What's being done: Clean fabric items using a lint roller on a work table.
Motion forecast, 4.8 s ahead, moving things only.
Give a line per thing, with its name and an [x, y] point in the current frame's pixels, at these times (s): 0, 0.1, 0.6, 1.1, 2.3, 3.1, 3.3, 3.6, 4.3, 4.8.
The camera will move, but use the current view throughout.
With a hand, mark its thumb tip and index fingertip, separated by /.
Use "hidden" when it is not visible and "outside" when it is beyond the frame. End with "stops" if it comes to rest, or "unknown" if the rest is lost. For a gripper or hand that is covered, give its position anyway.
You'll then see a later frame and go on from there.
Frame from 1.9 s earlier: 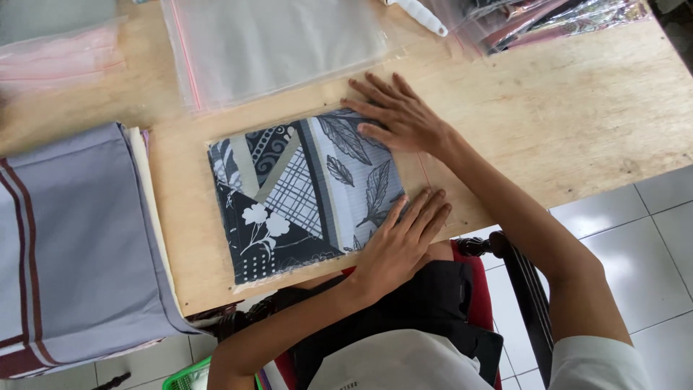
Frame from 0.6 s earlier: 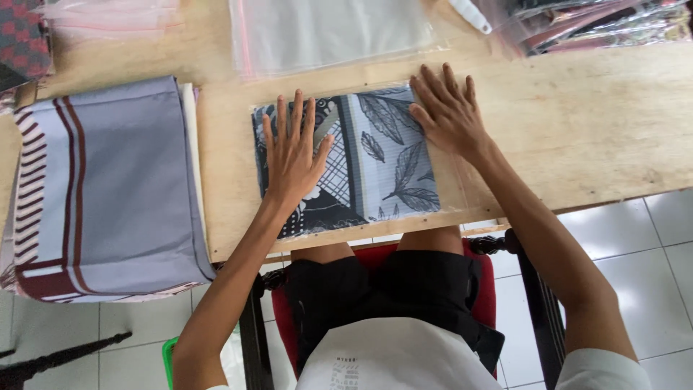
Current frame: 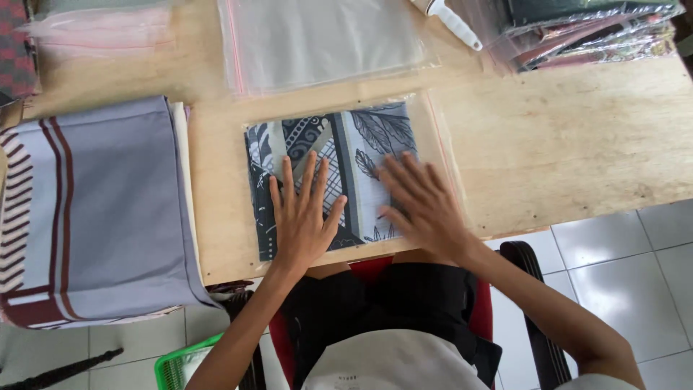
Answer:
left hand: [345, 199]/[326, 160] [345, 197]/[325, 161] [359, 148]/[347, 104] [381, 135]/[385, 106] [421, 116]/[430, 108] [426, 126]/[433, 113] [425, 126]/[432, 112] [426, 130]/[431, 116] [426, 132]/[431, 118] [432, 147]/[433, 121]
right hand: [377, 210]/[376, 169] [399, 203]/[397, 165] [409, 127]/[409, 89] [422, 103]/[409, 80] [433, 120]/[432, 120] [432, 144]/[429, 135] [444, 151]/[436, 132] [452, 167]/[439, 139] [449, 160]/[441, 142] [447, 155]/[438, 139]

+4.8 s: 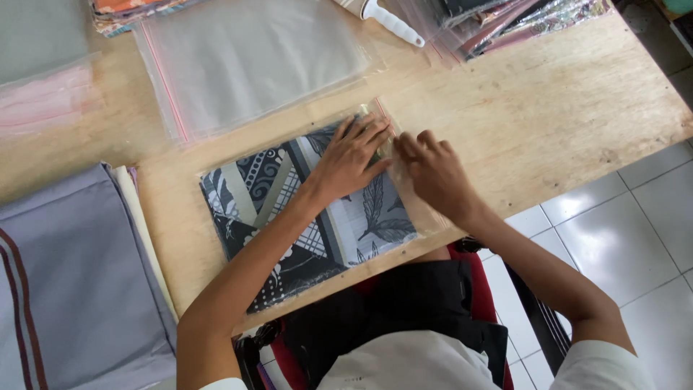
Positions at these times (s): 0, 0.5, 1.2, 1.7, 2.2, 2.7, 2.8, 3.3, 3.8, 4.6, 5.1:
left hand: [396, 160]/[392, 133] [393, 161]/[394, 127] [399, 175]/[400, 164] [402, 179]/[408, 177] [409, 181]/[413, 179] [420, 208]/[421, 201] [420, 207]/[421, 200] [415, 206]/[419, 195] [406, 180]/[411, 167] [382, 154]/[387, 127] [383, 150]/[374, 121]
right hand: [414, 163]/[401, 149] [437, 193]/[417, 176] [449, 207]/[425, 193] [444, 209]/[431, 191] [421, 227]/[430, 210] [438, 256]/[437, 232] [440, 254]/[434, 229] [440, 271]/[435, 227] [419, 230]/[413, 198] [403, 180]/[398, 163] [399, 162]/[405, 165]

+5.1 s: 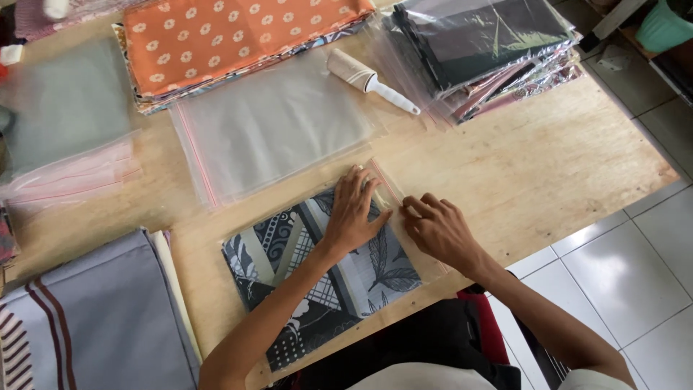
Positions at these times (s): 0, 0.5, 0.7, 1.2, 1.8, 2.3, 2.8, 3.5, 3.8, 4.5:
grey leaf-patterned fabric in clear zip bag: [328, 270] [328, 270] [328, 270] [325, 266] [324, 262] [324, 259] [346, 238] [382, 226] [381, 243] [379, 249]
left hand: [389, 209]/[381, 184] [391, 207]/[380, 184] [391, 208]/[380, 182] [367, 193]/[345, 184] [353, 168]/[345, 177] [342, 170]/[338, 180] [329, 187]/[313, 199] [250, 305]/[258, 298] [279, 305]/[272, 271] [296, 227]/[307, 225]
right hand: [404, 220]/[410, 222] [409, 238]/[410, 224] [405, 235]/[407, 220] [389, 201]/[389, 158] [388, 202]/[403, 212] [390, 206]/[418, 216] [455, 244]/[443, 207] [465, 166]/[451, 163] [429, 149]/[423, 138] [451, 234]/[464, 197]

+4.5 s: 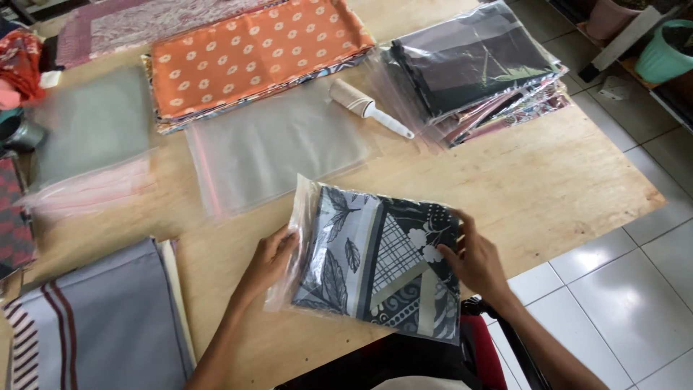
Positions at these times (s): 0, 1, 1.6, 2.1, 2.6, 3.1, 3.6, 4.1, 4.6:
grey leaf-patterned fabric in clear zip bag: [371, 262] [475, 53] [479, 48] [463, 105] stops
grey scarf with maroon stripes: [100, 327] [100, 327] [100, 327] [100, 327] [100, 327] [100, 327] [100, 327] [132, 360] [133, 365]
left hand: [294, 239]/[304, 238] [404, 75]/[394, 77] [411, 93]/[386, 61] [294, 200]/[292, 201] [286, 218]/[284, 214] [205, 206]/[208, 207] [67, 276]/[18, 288] [32, 304]/[18, 301] [39, 309]/[30, 307]
right hand: [441, 251]/[453, 215] [491, 42]/[510, 38] [460, 69]/[467, 51] [314, 206]/[306, 197] [310, 229]/[294, 220] [226, 256]/[216, 259] [147, 297]/[127, 285] [153, 264]/[153, 262] [148, 282]/[140, 266]

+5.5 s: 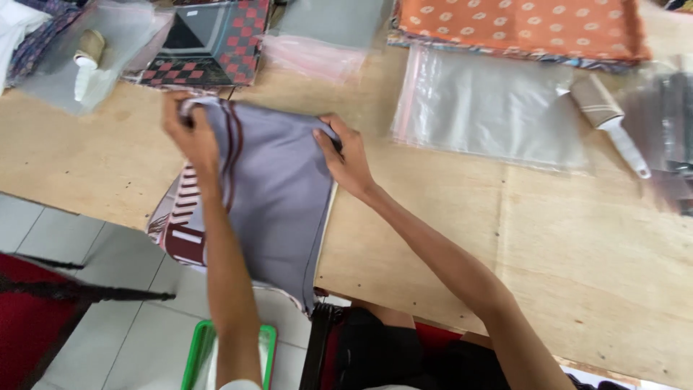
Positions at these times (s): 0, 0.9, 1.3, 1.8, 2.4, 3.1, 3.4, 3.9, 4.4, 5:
grey scarf with maroon stripes: [265, 193] [597, 296] [506, 250] [503, 241] [498, 242] [520, 253] stops
left hand: [197, 110]/[195, 102] [464, 147]/[453, 106] [450, 150]/[452, 142] [439, 155]/[432, 148] [444, 168]/[432, 153] [502, 210]/[489, 175] [506, 220]/[502, 188] [513, 224]/[516, 201] [502, 208]/[499, 195] [485, 200]/[498, 197]
right hand: [319, 132]/[313, 129] outside [574, 163]/[587, 160] [579, 181]/[582, 192] [561, 188]/[572, 179] [507, 205]/[503, 190] [514, 200]/[503, 204] [520, 199]/[511, 201] [517, 201]/[513, 203] [534, 200]/[537, 205]

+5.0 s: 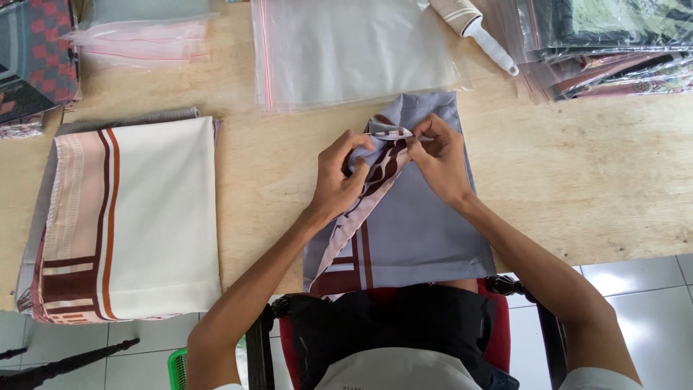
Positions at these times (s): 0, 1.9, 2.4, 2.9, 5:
grey scarf with maroon stripes: [403, 206] hidden hidden [364, 330] [403, 249]

